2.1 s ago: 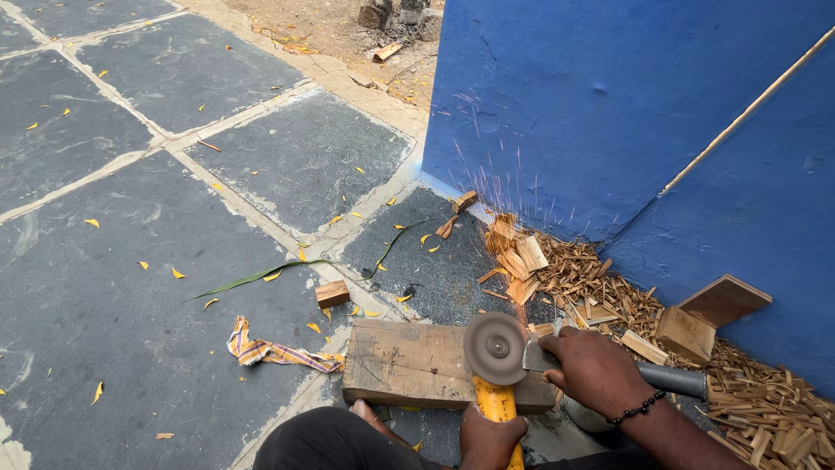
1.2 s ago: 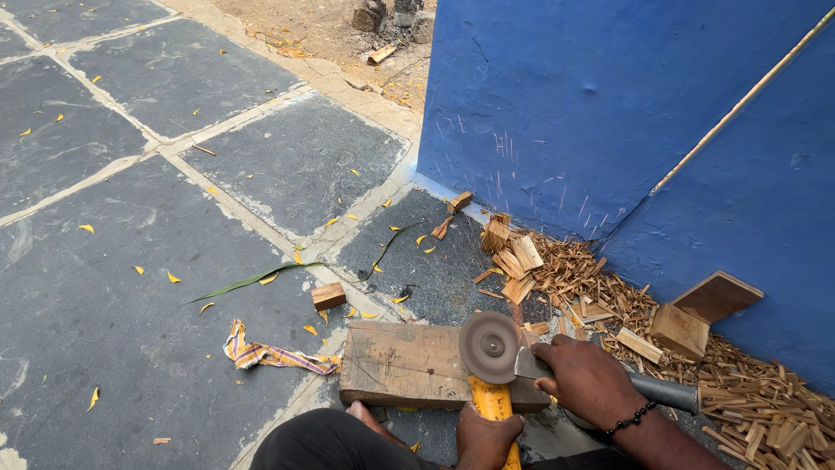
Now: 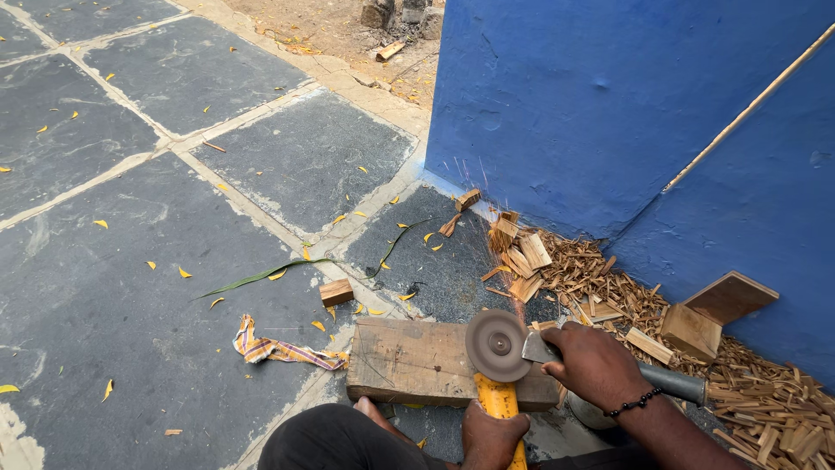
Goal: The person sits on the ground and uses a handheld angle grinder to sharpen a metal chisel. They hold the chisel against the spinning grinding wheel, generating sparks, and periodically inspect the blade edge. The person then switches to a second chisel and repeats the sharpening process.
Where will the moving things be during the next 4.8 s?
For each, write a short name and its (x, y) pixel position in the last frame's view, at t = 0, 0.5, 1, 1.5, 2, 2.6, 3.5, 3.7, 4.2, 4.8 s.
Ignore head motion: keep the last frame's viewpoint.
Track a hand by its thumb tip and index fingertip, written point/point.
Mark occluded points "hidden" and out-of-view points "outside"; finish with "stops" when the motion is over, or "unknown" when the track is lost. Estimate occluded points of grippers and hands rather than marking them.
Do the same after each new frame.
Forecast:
yellow angle grinder: (497, 384) (495, 384) (492, 386) (489, 377) (504, 410) (510, 409) (510, 407) (507, 405) stops
wide metal chisel with gray handle: (607, 367) (607, 379) (599, 419) (612, 456) outside outside (661, 466) (738, 443) (681, 392) (666, 395)
left hand: (527, 418)/(499, 412) (525, 419)/(497, 410) (525, 419)/(502, 405) (516, 397)/(500, 391) (534, 431)/(514, 425) (537, 432)/(525, 429) (539, 430)/(523, 423) (536, 429)/(519, 421) stops
right hand: (541, 374)/(546, 340) (541, 385)/(543, 346) (536, 418)/(534, 374) (630, 405)/(582, 389) (648, 440)/(584, 431) outside/(590, 435) (684, 467)/(653, 415) (775, 440)/(727, 393) (641, 402)/(650, 391) (626, 396)/(629, 382)

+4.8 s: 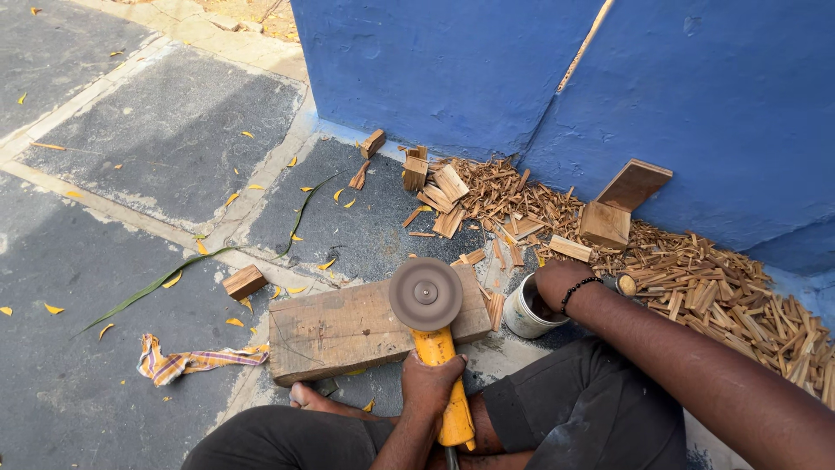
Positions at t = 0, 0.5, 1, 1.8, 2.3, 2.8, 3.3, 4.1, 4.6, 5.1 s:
wide metal chisel with gray handle: (582, 291) (573, 294) (633, 311) (581, 360) (519, 339) (519, 294) (515, 294) (516, 296) stops
right hand: (547, 302)/(549, 288) (540, 295)/(538, 294) (602, 299)/(583, 270) (598, 310)/(537, 329) (503, 339)/(475, 310) (460, 325)/(457, 283) stops

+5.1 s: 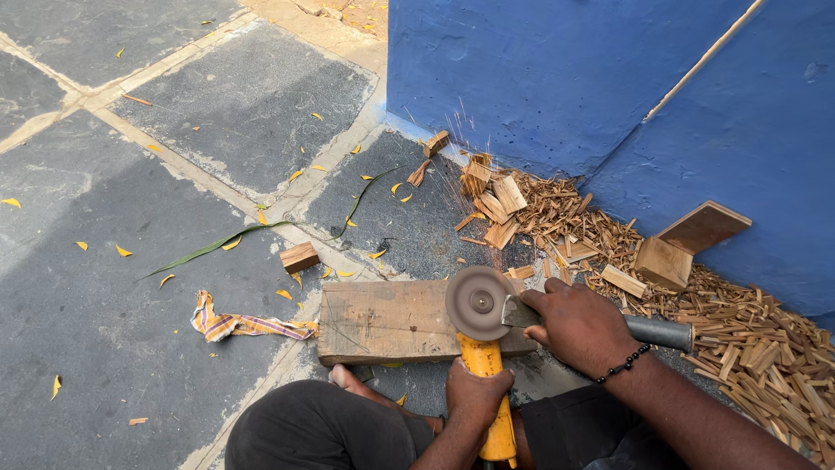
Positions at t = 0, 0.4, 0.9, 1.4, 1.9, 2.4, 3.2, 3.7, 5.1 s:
wide metal chisel with gray handle: (592, 324) (593, 324) (592, 335) (591, 324) (590, 332) (592, 336) (592, 333) (590, 344) (574, 384)
right hand: (525, 340)/(527, 300) (526, 338)/(529, 299) (527, 348)/(527, 306) (526, 335)/(530, 296) (524, 344)/(528, 302) (527, 345)/(532, 304) (528, 344)/(533, 303) (522, 351)/(528, 310) (580, 396)/(560, 348)

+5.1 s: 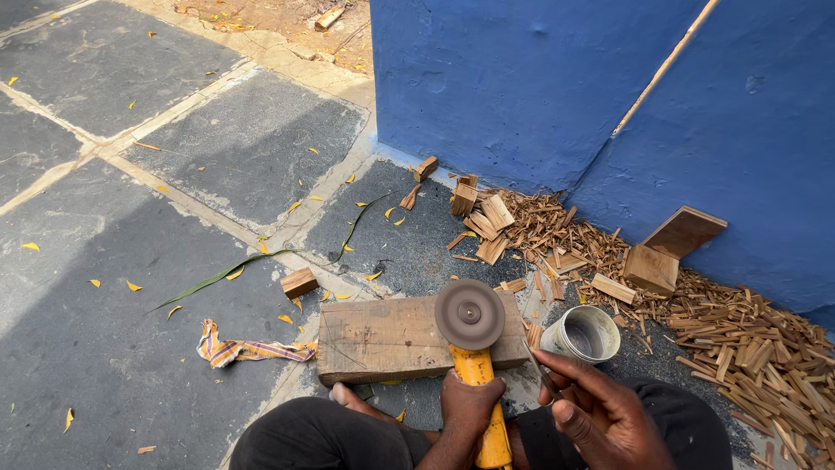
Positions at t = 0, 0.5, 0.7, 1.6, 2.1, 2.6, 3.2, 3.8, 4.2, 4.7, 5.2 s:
wide metal chisel with gray handle: (558, 388) (589, 425) (597, 428) (650, 416) (649, 419) (563, 454) outside outside outside (563, 458) (580, 385)
right hand: (562, 398)/(545, 355) (626, 398)/(554, 380) (634, 400)/(559, 386) (649, 397)/(644, 446) (646, 397)/(644, 448) (570, 423)/(542, 432) (544, 436)/(534, 439) (546, 436)/(524, 452) (561, 445)/(532, 459) outside/(555, 449) (616, 376)/(552, 352)

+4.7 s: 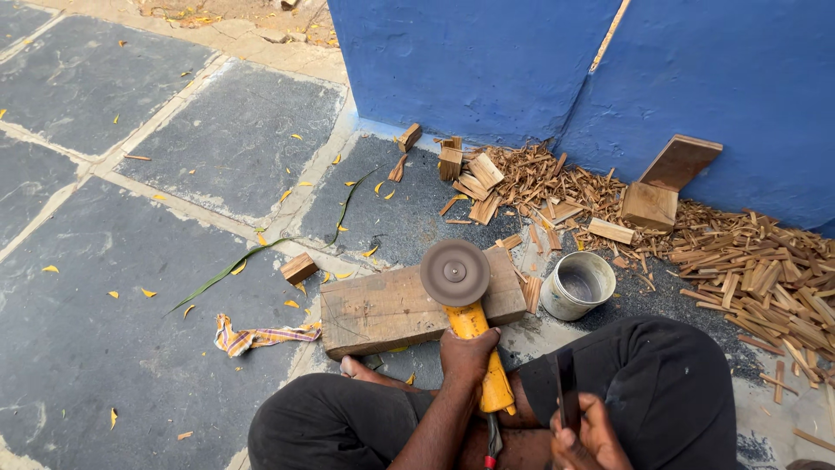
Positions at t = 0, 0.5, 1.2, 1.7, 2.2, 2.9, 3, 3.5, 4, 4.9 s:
wide metal chisel with gray handle: (569, 409) (565, 336) (541, 281) (536, 283) (538, 285) (542, 285) (541, 282) (529, 325) (543, 319) (522, 354)
left hand: (496, 331)/(479, 331) (500, 336)/(487, 334) (495, 334)/(478, 334) (493, 334)/(475, 331) (492, 336)/(472, 335) (494, 336)/(475, 335) (492, 335)/(474, 332) (495, 333)/(481, 332) (493, 333)/(478, 331) (475, 324)/(482, 304)
right hand: (562, 431)/(562, 401) (598, 323)/(537, 307) (514, 296)/(501, 258) (510, 299)/(496, 259) (510, 301)/(499, 261) (515, 299)/(503, 257) (516, 295)/(504, 254) (535, 327)/(518, 285) (521, 330)/(526, 277) (546, 342)/(509, 324)

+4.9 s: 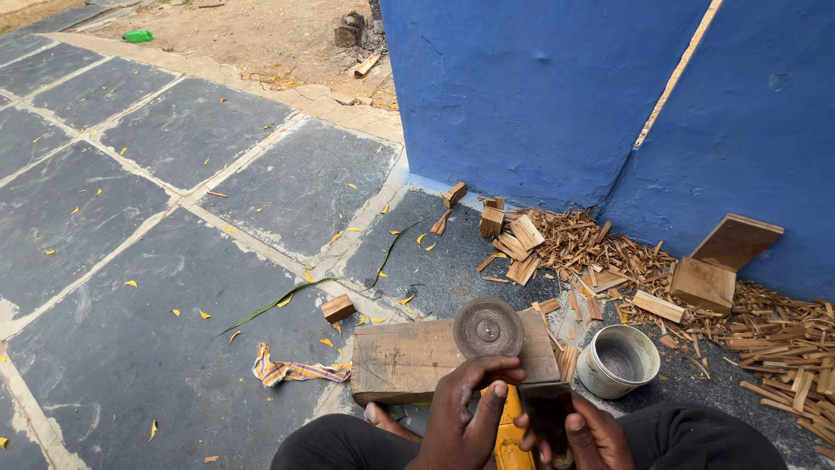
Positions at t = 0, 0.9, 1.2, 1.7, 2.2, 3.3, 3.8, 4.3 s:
wide metal chisel with gray handle: (551, 424) (526, 423) (526, 426) (539, 418) (560, 456) outside (560, 467) (559, 465)
left hand: (500, 385)/(510, 366) (502, 392)/(500, 375) (502, 393)/(497, 380) (497, 391)/(491, 387) (514, 442)/outside (509, 440)/(505, 466) (516, 447)/outside (512, 433)/(507, 467)
right hand: (576, 415)/(538, 390) (538, 408)/(515, 403) (536, 408)/(521, 403) (545, 400)/(534, 394) (554, 435)/(542, 447) (548, 446)/(532, 464) (550, 437)/(533, 451) (549, 438)/(530, 450)

